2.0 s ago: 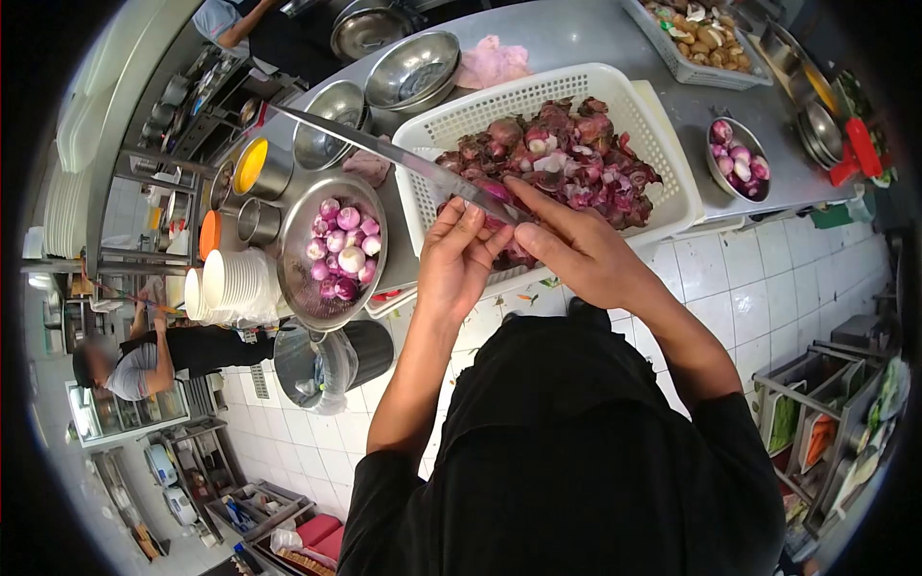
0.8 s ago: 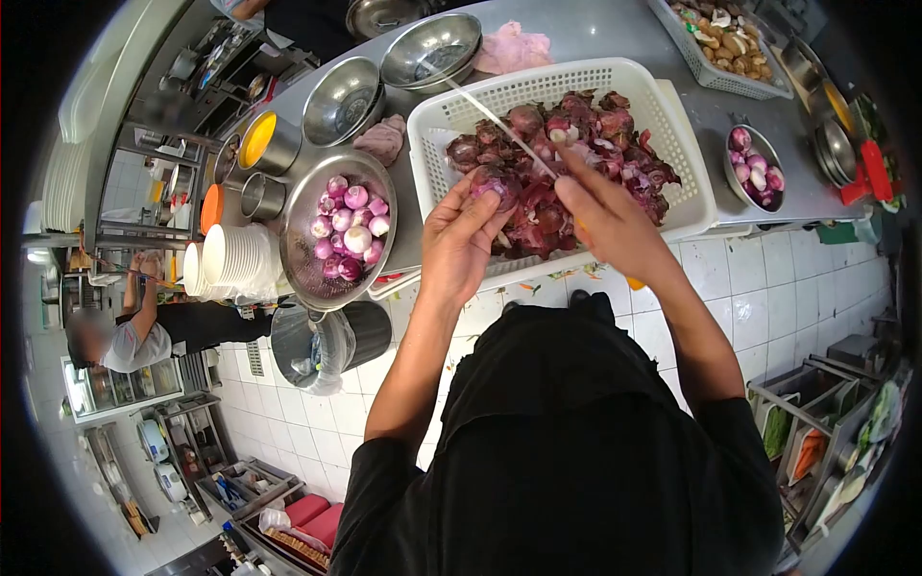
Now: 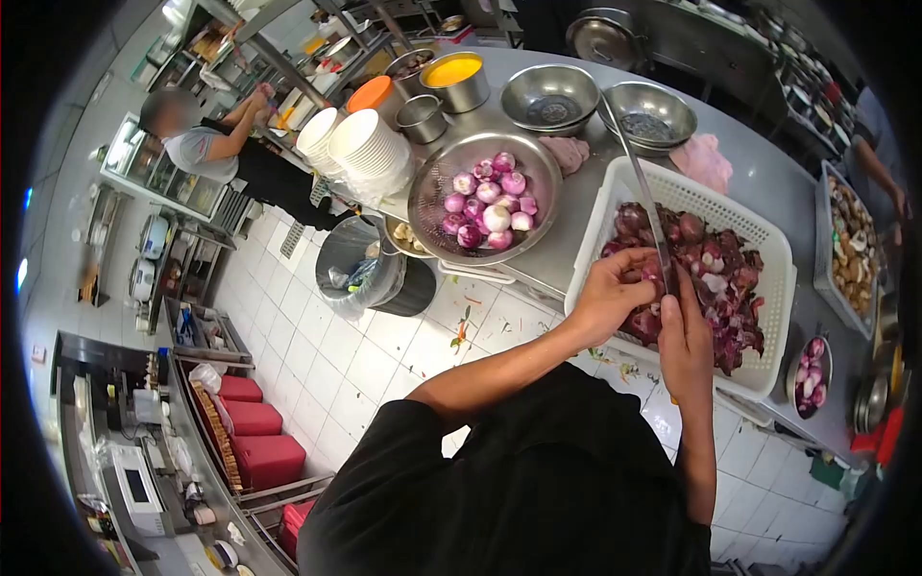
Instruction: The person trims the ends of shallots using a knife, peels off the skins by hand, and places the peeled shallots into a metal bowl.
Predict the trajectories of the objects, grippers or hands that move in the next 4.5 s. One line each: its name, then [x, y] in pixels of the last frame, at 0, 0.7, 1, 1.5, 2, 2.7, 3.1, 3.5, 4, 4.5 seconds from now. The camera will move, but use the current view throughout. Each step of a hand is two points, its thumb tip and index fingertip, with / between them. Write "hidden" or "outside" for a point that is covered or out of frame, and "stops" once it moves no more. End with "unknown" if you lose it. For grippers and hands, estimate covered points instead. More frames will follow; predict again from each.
long knife with yellow handle: [657, 230] [688, 262] [711, 249] [652, 238] [702, 256] [669, 236] [686, 255] [661, 233] [671, 240] [646, 237]
left hand: [651, 288]/[659, 254] [648, 278]/[649, 250] [656, 278]/[664, 255] [655, 297]/[660, 290] [646, 289]/[662, 257] [654, 274]/[665, 261] [657, 278]/[655, 248] [665, 285]/[660, 251] [652, 277]/[646, 248] [639, 253]/[655, 254]
right hand: [671, 299]/[678, 269] [693, 296]/[702, 270] [714, 296]/[714, 278] [677, 327]/[692, 290] [709, 297]/[702, 281] [686, 314]/[683, 289] [696, 315]/[685, 286] [680, 321]/[687, 286] [683, 301]/[682, 276] [664, 315]/[681, 280]

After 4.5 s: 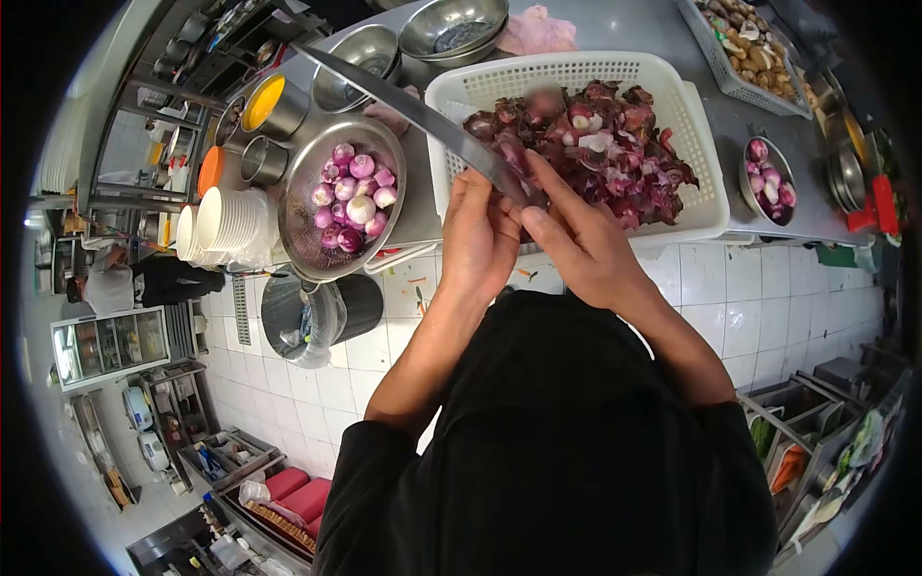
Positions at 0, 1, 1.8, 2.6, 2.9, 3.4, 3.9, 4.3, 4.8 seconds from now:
long knife with yellow handle: [464, 147] [545, 122] [472, 151] [562, 133] [549, 129] [484, 145] [516, 144] [561, 128] [475, 142]
purple shallot: [500, 180] [497, 184] [514, 171] [507, 180] [509, 170] [520, 171] [515, 184] [491, 179] [499, 181]
left hand: [475, 166]/[498, 155] [465, 176]/[488, 165] [516, 195]/[505, 168] [499, 195]/[495, 161] [505, 184]/[495, 158] [523, 197]/[516, 167] [518, 206]/[506, 169] [492, 201]/[479, 157] [511, 198]/[491, 156]
right hand: [530, 216]/[539, 164] [569, 158]/[554, 160] [537, 228]/[554, 163] [585, 162]/[573, 153] [581, 170]/[575, 153] [544, 223]/[559, 163] [559, 196]/[539, 204] [587, 157]/[571, 181] [542, 218]/[551, 171]

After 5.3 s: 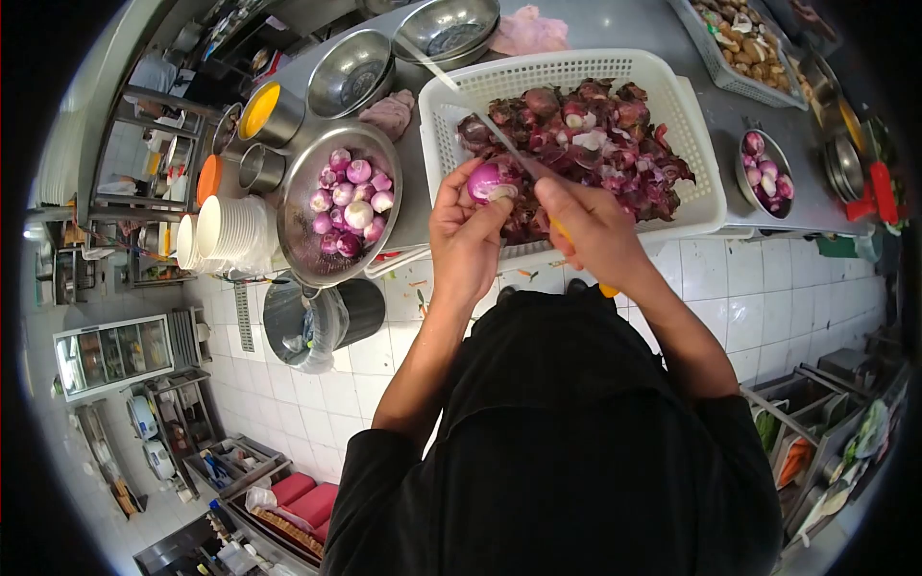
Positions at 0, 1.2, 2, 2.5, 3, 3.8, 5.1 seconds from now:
long knife with yellow handle: [504, 143] [516, 126] [493, 153] [514, 145] [513, 139] [581, 147] [530, 174]
purple shallot: [490, 183] [483, 192] [517, 188] [496, 205] [356, 231] hidden hidden
reddish-brown shallot: [540, 102] [540, 102] [540, 102] [540, 102] [540, 102] [540, 102] [472, 116]
left hand: [502, 202]/[481, 160] [493, 207]/[468, 170] [533, 207]/[522, 168] [505, 227]/[486, 181] [361, 242]/[349, 210] [429, 133]/[432, 112] [452, 128]/[458, 104]
right hand: [545, 185]/[526, 166] [554, 165]/[534, 171] [563, 219]/[563, 178] [555, 183]/[547, 216] [556, 147]/[564, 212] [594, 199]/[607, 179] [583, 233]/[590, 184]

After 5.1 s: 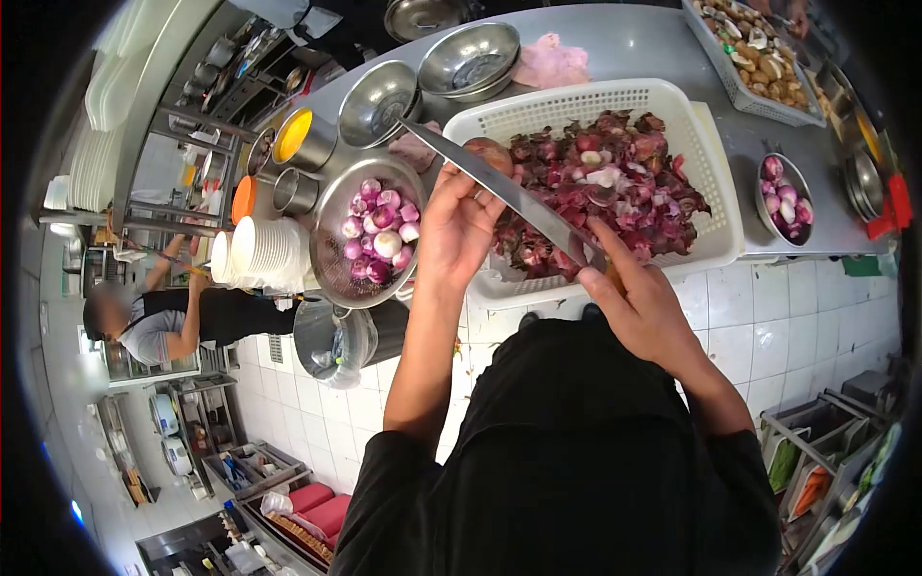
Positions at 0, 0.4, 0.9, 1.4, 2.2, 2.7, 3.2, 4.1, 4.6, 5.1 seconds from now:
long knife with yellow handle: [540, 217] [515, 225] [486, 223] [464, 201] [519, 173] [545, 170] [517, 184] [488, 215] [487, 217] [482, 187]
reddish-brown shallot: [487, 160] [483, 176] [491, 207] [512, 240] [504, 239] [501, 216] [508, 221] [491, 213] [493, 216] [504, 232]
left hand: [467, 173]/[474, 148] [464, 189]/[473, 167] [468, 220]/[482, 197] [492, 245]/[516, 214] [495, 254]/[500, 212] [483, 223]/[493, 197] [492, 228]/[505, 194] [483, 213]/[489, 197] [494, 222]/[494, 202] [503, 250]/[500, 206]
right hand: [588, 276]/[599, 225] [563, 291]/[582, 237] [529, 287]/[549, 225] [520, 263]/[532, 212] [552, 218]/[539, 232] [576, 201]/[564, 235] [564, 209]/[573, 287] [535, 273]/[549, 230] [530, 273]/[550, 222] [522, 244]/[535, 219]

